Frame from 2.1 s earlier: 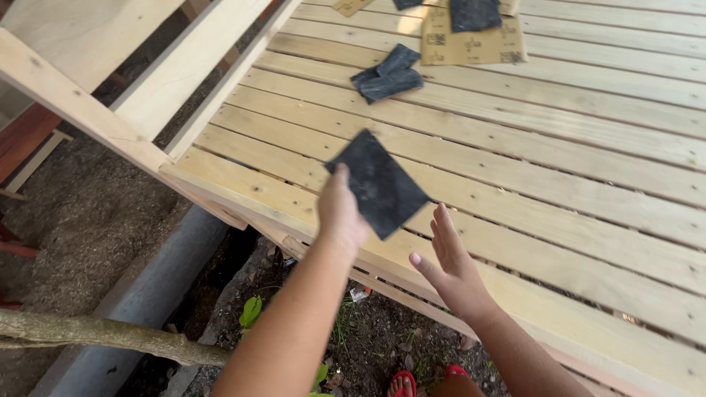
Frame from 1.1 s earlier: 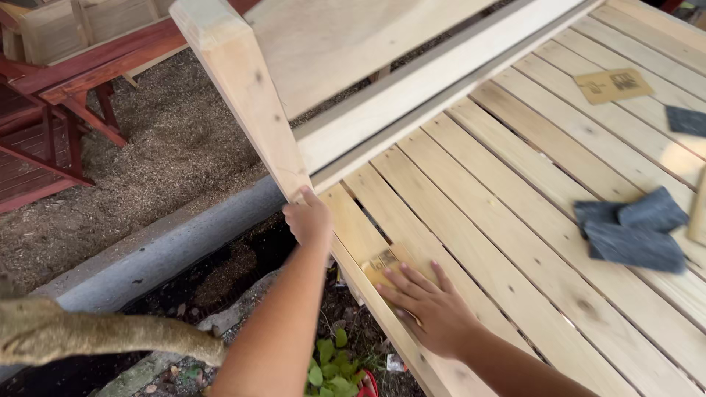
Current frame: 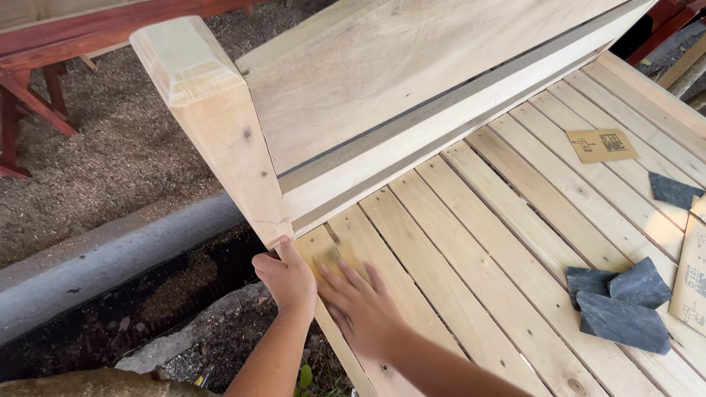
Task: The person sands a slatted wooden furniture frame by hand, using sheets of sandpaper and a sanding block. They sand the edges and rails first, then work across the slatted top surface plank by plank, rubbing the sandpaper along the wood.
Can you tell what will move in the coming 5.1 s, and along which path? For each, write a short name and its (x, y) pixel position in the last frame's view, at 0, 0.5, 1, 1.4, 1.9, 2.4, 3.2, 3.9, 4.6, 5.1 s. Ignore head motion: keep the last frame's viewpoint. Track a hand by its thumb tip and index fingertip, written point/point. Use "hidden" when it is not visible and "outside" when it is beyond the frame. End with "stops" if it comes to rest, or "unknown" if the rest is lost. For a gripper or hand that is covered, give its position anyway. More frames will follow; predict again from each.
tan-backed black sandpaper piece: (334, 265) (325, 242) (341, 259) (324, 239) (330, 251) (349, 286) (375, 310) (294, 243) (422, 168) (442, 203)
small dark sandpaper piece: (640, 283) (640, 283) (640, 283) (640, 283) (640, 283) (640, 283) (640, 283) (640, 283) (640, 283) (622, 244)
small dark sandpaper piece: (588, 282) (588, 282) (588, 282) (588, 282) (588, 282) (588, 282) (588, 282) (588, 282) (588, 282) (625, 281)
left hand: (286, 241)/(279, 258) (293, 238)/(274, 250) (296, 239)/(278, 253) (299, 239)/(278, 252) (298, 237)/(277, 250) (296, 237)/(279, 252) (348, 301)/(330, 261) (343, 232)/(341, 215) (428, 173)/(428, 161) (487, 214)/(487, 202)
right hand: (337, 311)/(317, 280) (323, 292)/(311, 263) (333, 302)/(318, 265) (320, 276)/(306, 241) (327, 292)/(313, 256) (351, 333)/(330, 299) (386, 340)/(390, 332) (473, 300)/(491, 267) (521, 287)/(557, 264) (589, 290)/(617, 301)

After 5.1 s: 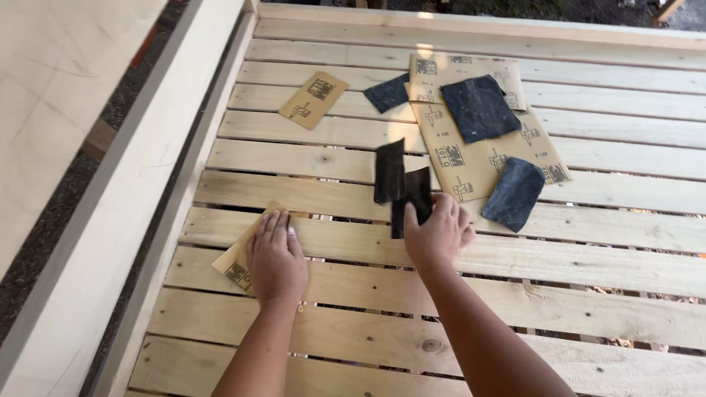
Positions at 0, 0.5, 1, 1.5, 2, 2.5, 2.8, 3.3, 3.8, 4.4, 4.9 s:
tan-backed black sandpaper piece: (247, 258) (240, 260) (239, 260) (239, 259) (240, 260) (244, 262) (302, 227) (238, 185) (239, 178) (196, 273) (211, 231)
worn curved dark sandpaper piece: (514, 193) (514, 193) (451, 135) (404, 124) stops
small dark sandpaper piece: (389, 171) (350, 139) stops
small dark sandpaper piece: (413, 198) (380, 119) stops
large tan 3M sandpaper sheet: (485, 146) (485, 146) (485, 146) (490, 152) (485, 147) (475, 130) stops
left hand: (291, 229)/(286, 215) (285, 230)/(280, 216) (282, 230)/(279, 216) (281, 231)/(276, 216) (284, 230)/(280, 216) (290, 230)/(284, 217) (337, 205)/(334, 193) (246, 189)/(243, 185) (242, 178)/(246, 174) (230, 267)/(215, 249) (229, 235)/(222, 219)
right hand: (411, 210)/(434, 198) (410, 160)/(465, 127) (449, 154)/(505, 132) (472, 174)/(519, 186) (487, 182)/(488, 183) (482, 159)/(471, 164) (437, 211)/(452, 184) (440, 210)/(452, 185) (362, 217)/(383, 183) stops

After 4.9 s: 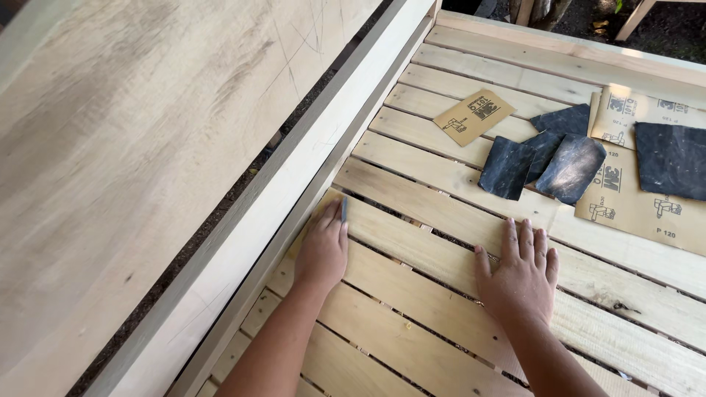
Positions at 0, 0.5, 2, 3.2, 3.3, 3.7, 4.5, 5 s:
tan-backed black sandpaper piece: (329, 212) (348, 179) (347, 175) (336, 190) (413, 211) (341, 180) (497, 244) (454, 217)
left hand: (344, 221)/(341, 204) (363, 188)/(360, 171) (361, 184)/(357, 179) (370, 171)/(371, 161) (438, 217)/(450, 201) (362, 192)/(370, 187) (523, 259)/(538, 246) (456, 225)/(465, 214)
right hand: (480, 248)/(515, 217) (481, 250)/(516, 219) (480, 251)/(514, 221) (538, 282)/(567, 253) stops

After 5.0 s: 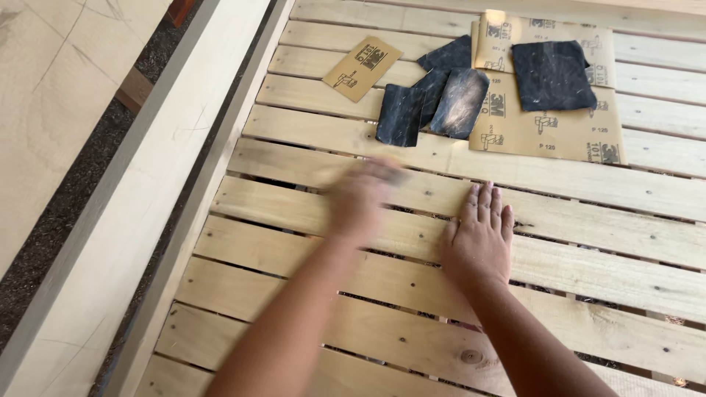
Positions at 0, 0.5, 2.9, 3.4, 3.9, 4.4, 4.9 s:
tan-backed black sandpaper piece: (370, 176) (311, 160) (364, 219) (316, 207) (341, 218) (287, 205) (362, 214)
left hand: (373, 184)/(380, 170) (334, 169)/(339, 157) (374, 232)/(381, 225) (338, 215)/(349, 211) (353, 239)/(363, 228) (299, 222)/(309, 202) (404, 232)/(415, 214)
right hand: (455, 219)/(480, 185) (453, 220)/(477, 187) (467, 212)/(488, 179) (472, 211)/(490, 178) (471, 210)/(488, 177) (487, 240)/(525, 212) (477, 239)/(515, 212)

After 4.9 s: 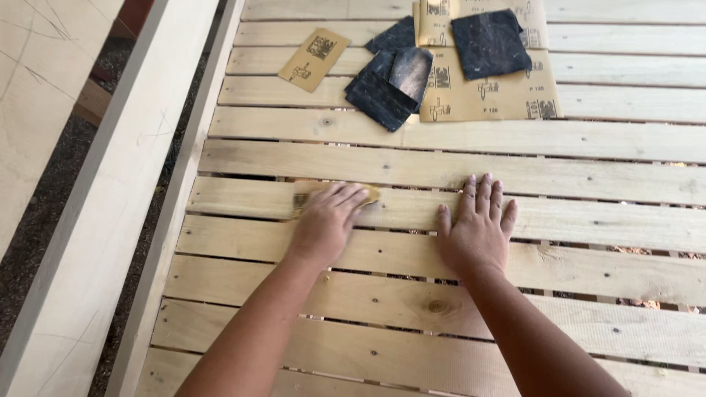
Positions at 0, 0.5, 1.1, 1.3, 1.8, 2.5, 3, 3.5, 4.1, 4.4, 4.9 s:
tan-backed black sandpaper piece: (333, 197) (403, 194) (360, 188) (395, 196) (374, 191) (413, 195) (239, 185) (345, 197) (355, 203) (280, 195) (233, 216)
left hand: (374, 208)/(383, 190) (404, 200)/(413, 193) (376, 194)/(389, 187) (386, 195)/(397, 188) (380, 195)/(393, 187) (411, 198)/(421, 192) (253, 188)/(267, 174) (346, 218)/(368, 193) (356, 212)/(367, 200) (290, 190)/(296, 180) (247, 225)/(246, 211)
right hand: (444, 206)/(476, 176) (441, 207)/(473, 177) (437, 208)/(469, 176) (437, 208)/(470, 177) (439, 209)/(469, 178) (448, 209)/(472, 178) (446, 209)/(471, 178) (452, 207)/(476, 177) (466, 203)/(489, 171) (469, 200)/(492, 169) (474, 194)/(496, 165)

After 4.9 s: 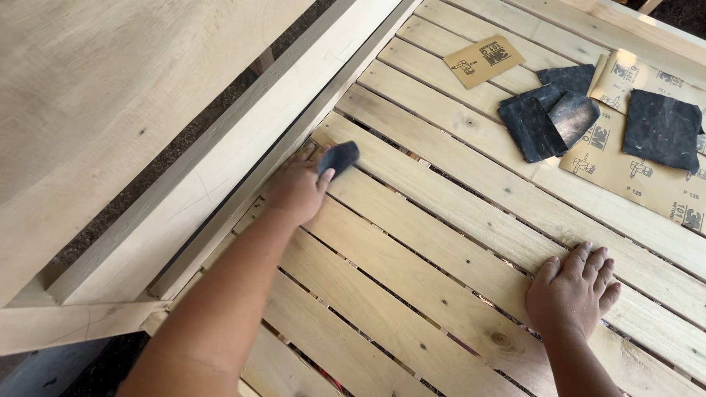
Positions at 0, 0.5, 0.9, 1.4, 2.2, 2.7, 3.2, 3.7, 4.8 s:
tan-backed black sandpaper piece: (329, 160) (376, 195) (373, 205) (452, 160) (335, 170) (346, 144) (347, 142) (349, 153) (248, 255)
left hand: (338, 174)/(340, 162) (370, 210)/(375, 199) (344, 190)/(364, 204) (270, 221)/(245, 199) (251, 204)/(227, 199) (253, 203)/(225, 195) (254, 202)/(227, 194) (254, 202)/(227, 191) (259, 196)/(233, 187)
right hand: (557, 258)/(592, 243) (561, 255)/(596, 240) (440, 254)/(438, 237) (429, 205)/(436, 168) (317, 194)/(314, 164) (323, 173)/(320, 147) (325, 170)/(321, 142) (332, 188)/(326, 158) (267, 293)/(241, 257)

